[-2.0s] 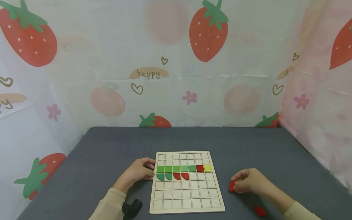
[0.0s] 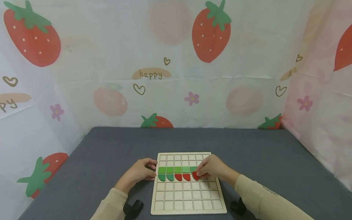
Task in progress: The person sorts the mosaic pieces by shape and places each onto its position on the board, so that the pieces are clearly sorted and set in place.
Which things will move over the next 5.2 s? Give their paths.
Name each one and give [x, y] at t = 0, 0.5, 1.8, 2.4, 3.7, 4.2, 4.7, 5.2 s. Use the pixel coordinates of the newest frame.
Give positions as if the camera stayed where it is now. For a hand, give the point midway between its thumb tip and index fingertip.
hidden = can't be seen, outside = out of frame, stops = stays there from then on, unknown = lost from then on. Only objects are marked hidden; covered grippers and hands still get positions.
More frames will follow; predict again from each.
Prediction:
red quarter-circle mosaic piece: [262, 213] [262, 213] [262, 213] [262, 213] [262, 214] [261, 215] [258, 214] [237, 197]
right hand: [193, 170] [193, 171] [221, 170] [241, 182] [251, 202] [254, 207] [246, 201] [230, 190]

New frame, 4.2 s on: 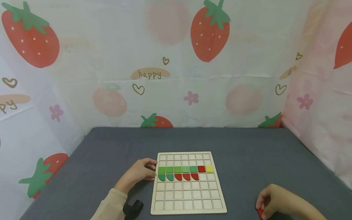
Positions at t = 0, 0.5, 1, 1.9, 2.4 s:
red quarter-circle mosaic piece: [261, 214] [258, 213] [237, 197] [218, 183] hidden
right hand: [254, 207] [246, 200] [230, 189] [213, 176] unknown

